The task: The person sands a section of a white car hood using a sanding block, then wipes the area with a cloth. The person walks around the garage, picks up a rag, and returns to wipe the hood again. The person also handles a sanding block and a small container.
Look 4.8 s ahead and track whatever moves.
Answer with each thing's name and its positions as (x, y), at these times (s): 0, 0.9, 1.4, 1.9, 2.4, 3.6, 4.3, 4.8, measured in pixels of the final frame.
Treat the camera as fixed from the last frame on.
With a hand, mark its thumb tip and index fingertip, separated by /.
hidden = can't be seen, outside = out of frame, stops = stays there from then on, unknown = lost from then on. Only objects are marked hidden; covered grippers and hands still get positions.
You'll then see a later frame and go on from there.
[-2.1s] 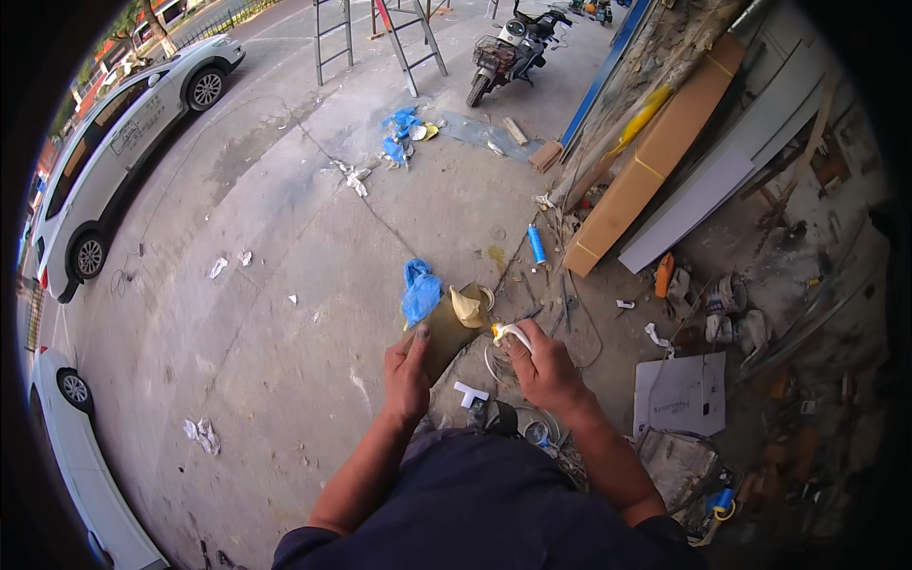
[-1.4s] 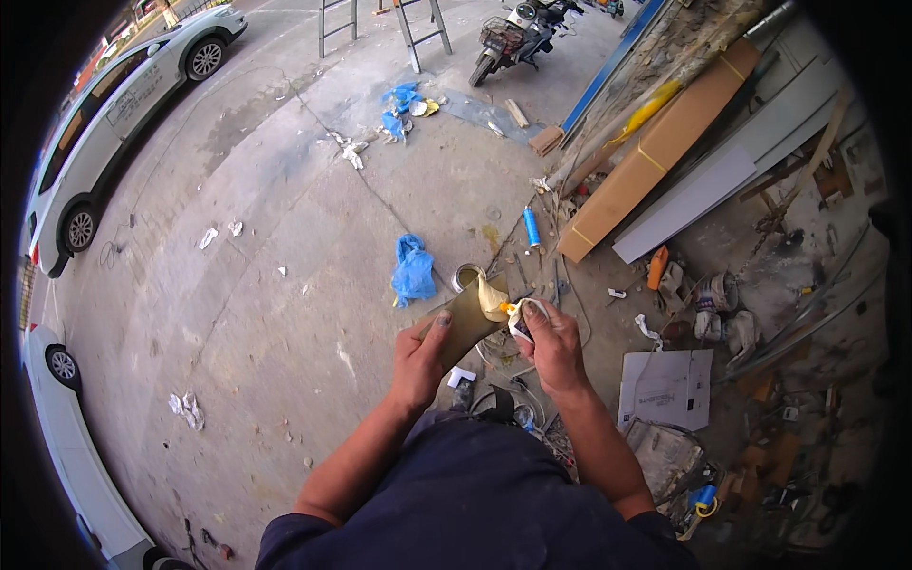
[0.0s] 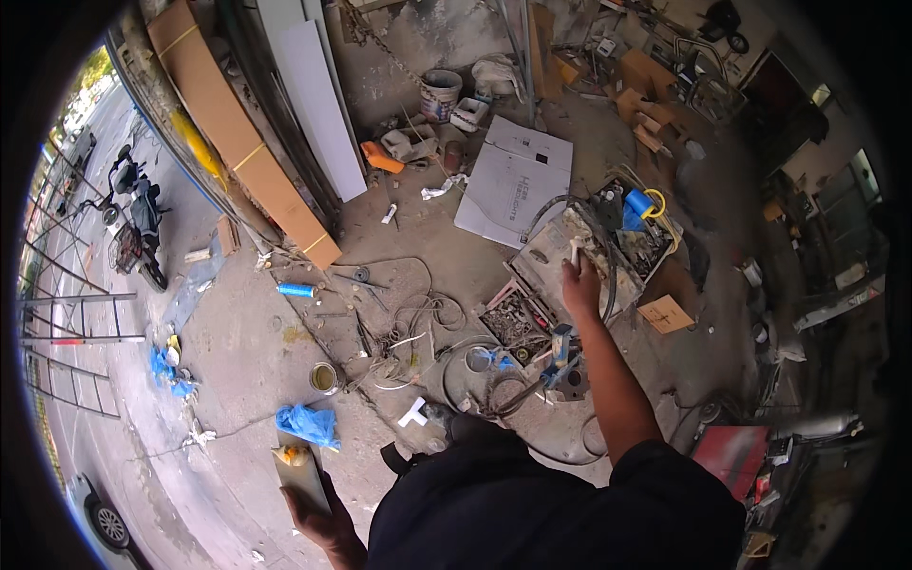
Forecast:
metal scraper plate with yellow putty: (301, 477) (309, 421) (307, 526) outside outside outside outside outside
thin gray metal putty spreader: hidden hidden (292, 479) (268, 568) outside outside outside outside
left hand: (279, 492)/(286, 467) (275, 447)/(290, 414) (297, 552)/(300, 525) outside outside outside outside outside
right hand: (564, 262)/(573, 250) (482, 284)/(471, 274) (311, 505)/(299, 501) (262, 567)/(256, 560) outside unknown

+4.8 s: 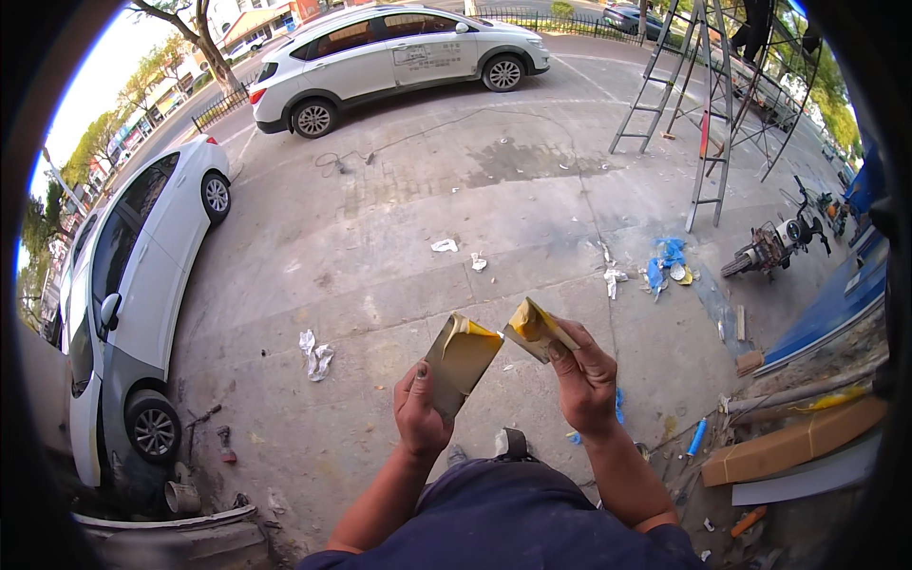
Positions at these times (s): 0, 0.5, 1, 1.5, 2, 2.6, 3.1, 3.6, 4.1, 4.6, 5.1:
metal scraper plate with yellow putty: (460, 363) (454, 365) (463, 349) (473, 359) (437, 358) (437, 339) (450, 363) (426, 327) (436, 329) (449, 363) (424, 340)
thin gray metal putty spreader: (539, 331) (507, 340) (478, 340) (523, 327) (471, 353) (448, 360) (490, 333) (456, 359) (455, 361) (486, 346) (446, 384)
left hand: (417, 365)/(447, 354) (420, 362)/(453, 351) (457, 369)/(462, 340) (424, 364)/(459, 356) (401, 359)/(436, 345) (423, 364)/(432, 338) (405, 358)/(436, 349) (388, 337)/(422, 324) (419, 351)/(432, 328) (404, 357)/(438, 349) (382, 343)/(416, 329)
right hand: (549, 349)/(542, 321) (514, 371)/(492, 352) (505, 374)/(486, 354) (532, 343)/(519, 306) (482, 387)/(448, 370) (472, 380)/(453, 360) (497, 353)/(484, 319) (473, 382)/(443, 364) (477, 379)/(455, 363) (497, 365)/(480, 337) (472, 397)/(448, 378)

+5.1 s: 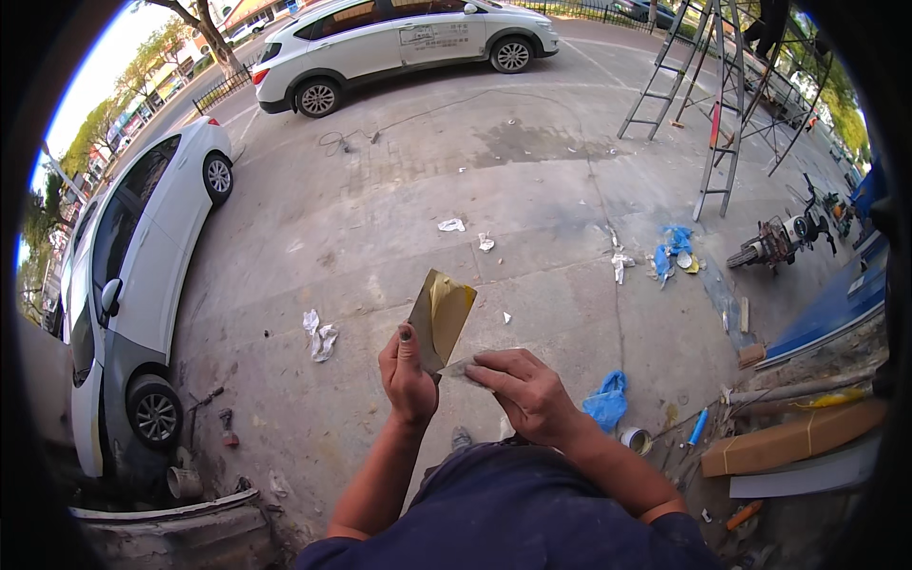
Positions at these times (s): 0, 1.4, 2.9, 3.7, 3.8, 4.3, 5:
metal scraper plate with yellow putty: (440, 321) (444, 321) (448, 319) (456, 323) (482, 337) (463, 318) (445, 317)
thin gray metal putty spreader: (465, 368) (478, 359) (477, 336) (541, 300) (545, 294) (496, 322) (463, 356)
left hand: (397, 324)/(431, 310) (398, 330)/(432, 313) (397, 328)/(434, 320) (413, 316)/(446, 310) (435, 322)/(468, 324) (423, 321)/(463, 310) (422, 331)/(440, 311)
right hand: (490, 381)/(466, 361) (490, 384)/(460, 368) (485, 373)/(455, 351) (552, 322)/(549, 290) (554, 319)/(550, 280) (502, 361)/(474, 340) (488, 370)/(464, 356)

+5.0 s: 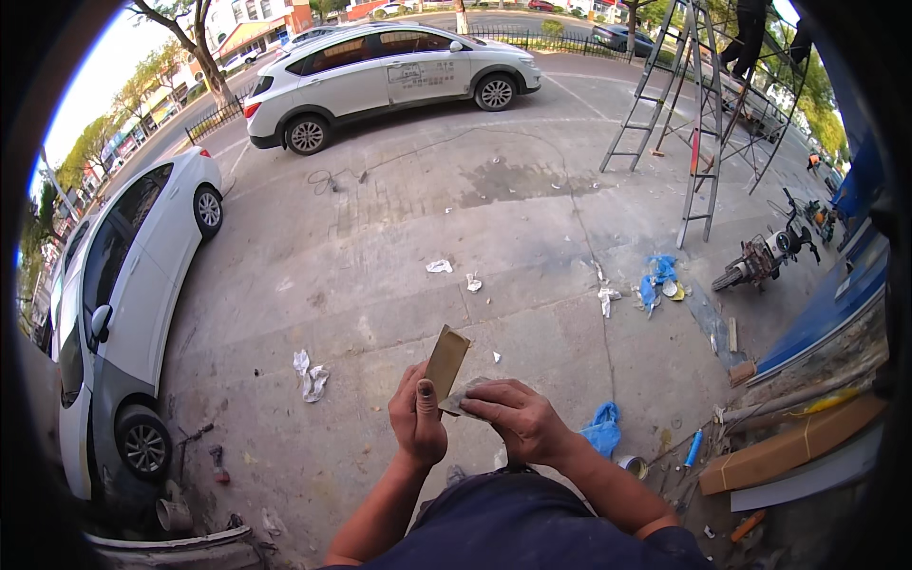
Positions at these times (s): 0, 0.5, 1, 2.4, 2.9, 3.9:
metal scraper plate with yellow putty: (445, 365) (449, 386) (410, 366) (363, 277) (368, 222) (320, 244)
thin gray metal putty spreader: (463, 400) (493, 367) (449, 392) (383, 270) (377, 239) (343, 253)
left hand: (423, 379)/(439, 358) (401, 381)/(436, 370) (376, 371)/(408, 355) (330, 285)/(357, 275) (357, 232)/(365, 230) (297, 251)/(319, 242)
right hand: (487, 413)/(464, 401) (501, 382)/(483, 360) (468, 408)/(445, 389) (393, 300)/(365, 281) (392, 256)/(374, 238) (350, 273)/(325, 262)

